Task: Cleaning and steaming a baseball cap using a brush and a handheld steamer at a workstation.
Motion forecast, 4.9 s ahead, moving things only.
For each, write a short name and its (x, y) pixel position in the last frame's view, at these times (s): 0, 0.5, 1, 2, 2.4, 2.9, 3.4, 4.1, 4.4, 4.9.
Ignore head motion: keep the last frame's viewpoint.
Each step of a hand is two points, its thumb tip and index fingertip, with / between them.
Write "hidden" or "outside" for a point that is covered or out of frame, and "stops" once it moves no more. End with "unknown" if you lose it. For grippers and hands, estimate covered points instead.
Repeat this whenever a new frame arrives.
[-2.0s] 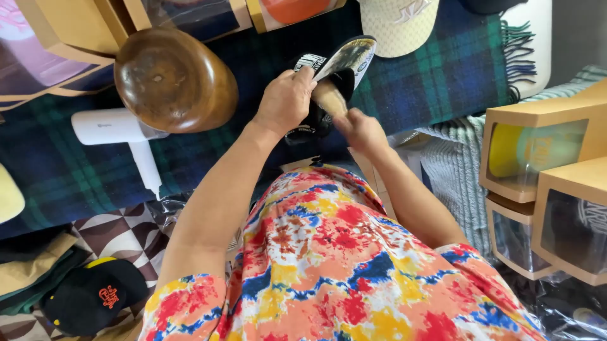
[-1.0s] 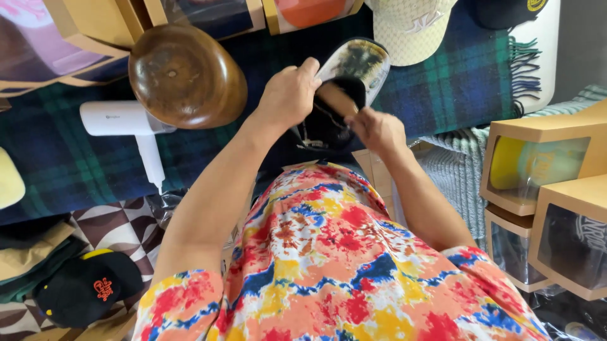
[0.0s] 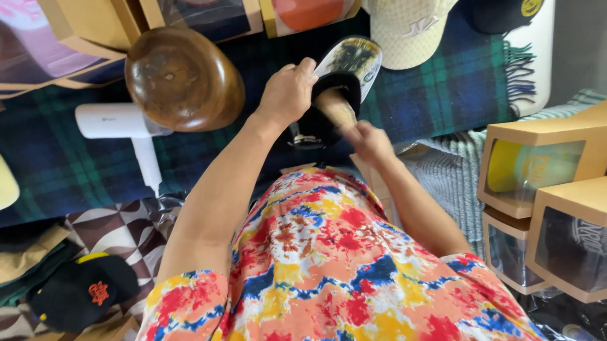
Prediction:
black baseball cap with white lettering and patterned under-brim: (334, 91) (343, 97) (338, 95) (336, 90) (326, 94) (334, 88) (332, 93) (309, 82) (314, 84) (317, 99)
wooden hand brush: (342, 117) (331, 155) (336, 120) (342, 128) (327, 142) (346, 117) (326, 136) (358, 110) (348, 106) (320, 143)
left hand: (314, 77)/(309, 79) (330, 82)/(329, 82) (322, 81)/(317, 80) (317, 83)/(314, 87) (299, 80)/(296, 81) (319, 82)/(315, 82) (309, 83)/(302, 84) (293, 136)/(275, 117) (288, 120)/(270, 105) (287, 143)/(282, 133)
right hand: (344, 128)/(355, 138) (338, 166)/(350, 164) (337, 132)/(352, 138) (349, 141)/(369, 146) (335, 150)/(353, 153) (345, 133)/(361, 138) (338, 149)/(344, 143) (358, 127)/(373, 134) (355, 126)/(359, 124) (325, 158)/(338, 159)

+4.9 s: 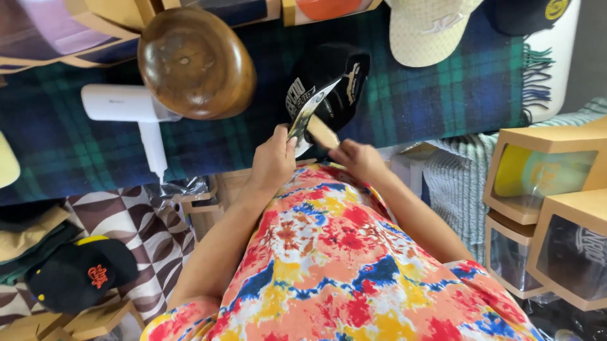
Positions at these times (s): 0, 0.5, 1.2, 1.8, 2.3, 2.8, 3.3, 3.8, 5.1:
black baseball cap with white lettering and patterned under-brim: (327, 93) (321, 104) (318, 100) (316, 103) (312, 104) (320, 82) (319, 85) (313, 95) (309, 93)
wooden hand brush: (327, 138) (357, 104) (339, 124) (339, 107) (366, 107) (366, 83) (314, 103) (336, 116) (318, 118)
left hand: (295, 137)/(290, 127) (277, 145)/(271, 135) (276, 140)/(266, 130) (277, 142)/(264, 131) (283, 149)/(275, 137) (288, 121)/(272, 103) (294, 126)/(288, 118) (292, 132)/(290, 126) (286, 133)/(286, 130)
right hand: (331, 153)/(345, 155) (352, 113)/(357, 122) (339, 142)/(350, 146) (334, 123)/(345, 129) (362, 123)/(375, 131) (364, 108)/(378, 108) (327, 129)/(330, 115) (345, 133)/(344, 121) (327, 128)/(327, 123)

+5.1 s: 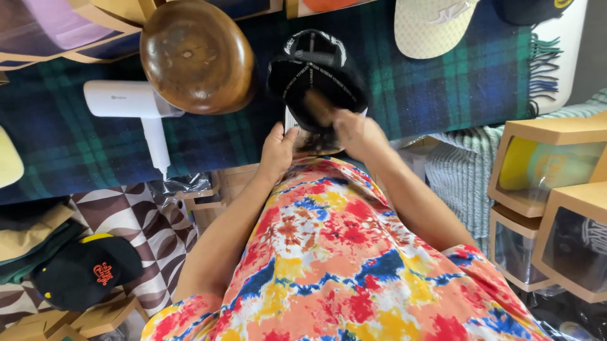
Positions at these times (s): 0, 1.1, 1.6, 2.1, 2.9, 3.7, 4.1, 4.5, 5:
black baseball cap with white lettering and patterned under-brim: (316, 88) (320, 95) (332, 83) (314, 93) (337, 79) (330, 103) (335, 100) (334, 96) (332, 105)
wooden hand brush: (325, 113) (353, 105) (321, 118) (325, 102) (368, 92) (363, 103) (339, 121) (326, 133) (370, 108)
left hand: (293, 128)/(292, 125) (298, 128)/(291, 123) (300, 120)/(294, 115) (292, 128)/(283, 123) (301, 107)/(278, 77) (293, 127)/(284, 118) (300, 133)/(292, 127) (299, 130)/(292, 125) (292, 131)/(282, 122)
right hand: (334, 123)/(334, 118) (361, 120)/(359, 98) (335, 143)/(328, 123) (336, 116)/(338, 109) (370, 107)/(377, 106) (360, 122)/(366, 133) (340, 138)/(348, 147) (330, 150)/(341, 157) (366, 122)/(369, 138)

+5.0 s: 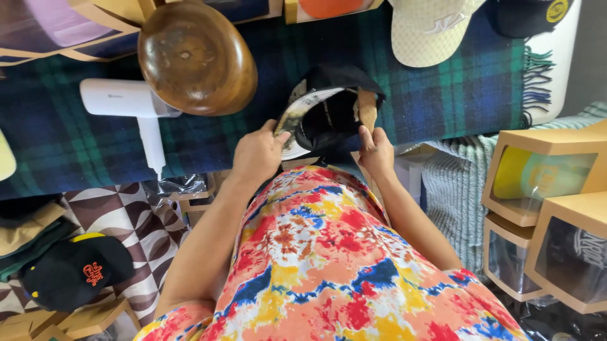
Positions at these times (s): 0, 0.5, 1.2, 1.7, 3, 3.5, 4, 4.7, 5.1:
black baseball cap with white lettering and patterned under-brim: (329, 110) (326, 102) (333, 65) (340, 90) (327, 102) (346, 107) (335, 112) (329, 100) (338, 92)
wooden hand brush: (367, 115) (338, 131) (341, 127) (329, 139) (359, 57) (303, 134) (367, 69) (313, 175) (393, 91)
left hand: (289, 134)/(279, 126) (301, 120)/(297, 112) (303, 79)/(296, 81) (327, 68)/(322, 67) (296, 132)/(289, 117) (306, 144)/(302, 129) (306, 143)/(301, 126) (275, 110)/(287, 109) (303, 141)/(319, 127)
right hand: (363, 128)/(366, 144) (345, 148)/(357, 159) (351, 143)/(374, 150) (340, 154)/(353, 150) (367, 73)/(357, 89) (315, 143)/(331, 150) (368, 87)/(362, 101) (323, 183)/(340, 177) (377, 110)/(377, 107)

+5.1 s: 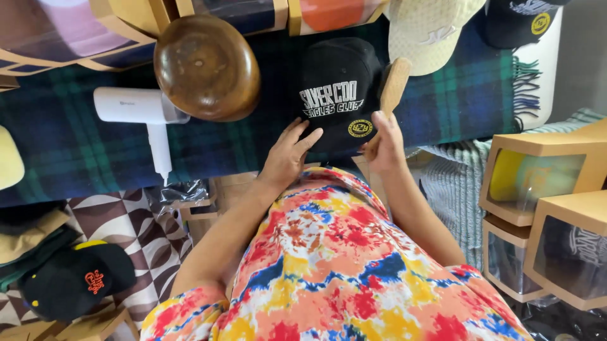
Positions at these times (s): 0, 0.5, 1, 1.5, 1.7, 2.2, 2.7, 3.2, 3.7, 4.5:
black baseball cap with white lettering and patterned under-brim: (340, 97) (324, 108) (328, 113) (267, 128) (220, 82) (229, 92) (251, 119) (260, 113) (264, 113) (251, 114)
wooden hand brush: (392, 95) (397, 97) (375, 101) stops
left hand: (306, 144)/(321, 130) (281, 154)/(288, 135) (301, 101)/(301, 106) (232, 141)/(216, 110) (152, 71)/(139, 57) (140, 68)/(159, 63) (205, 77)/(211, 64) (232, 152)/(233, 147) (237, 153)/(237, 150) (197, 67)/(201, 51)
right hand: (376, 114)/(376, 112) (388, 122)/(399, 106) (366, 93)/(364, 92) (303, 66)/(299, 73) (254, 19)/(257, 26) (257, 42)/(256, 37) (257, 61)/(251, 49) (296, 146)/(295, 133) (297, 138)/(300, 134) (283, 56)/(281, 52)

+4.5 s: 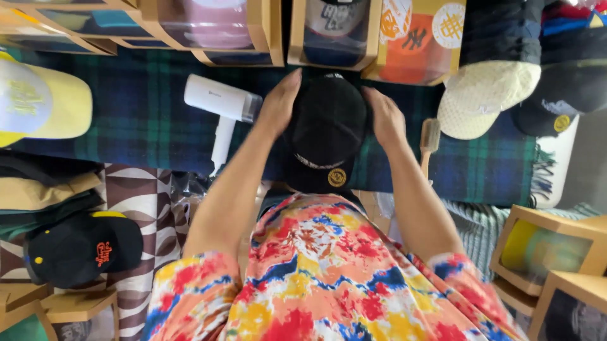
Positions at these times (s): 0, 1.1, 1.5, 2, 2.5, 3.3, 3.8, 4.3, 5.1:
black baseball cap with white lettering and patterned under-brim: (325, 131) (323, 133) (327, 125) (328, 126) (323, 126) (324, 123) (330, 122) (337, 123) (337, 120)
wooden hand brush: (428, 147) (342, 121) (406, 100) (392, 86) (354, 105) (370, 77) (359, 102) (359, 125) (380, 126)
left hand: (298, 81)/(300, 70) (281, 162)/(274, 155) (337, 148)/(332, 143) (340, 147)/(333, 139) (340, 148)/(335, 141) (336, 147)/(331, 138) (341, 133)/(331, 117) stops
right hand: (373, 91)/(365, 87) (357, 134)/(352, 122) (413, 126)/(411, 104) (400, 99)/(401, 98) (368, 118)/(369, 118) (379, 93)/(378, 88) (370, 124)/(368, 108) (375, 147)/(370, 132) (387, 143)/(388, 129)

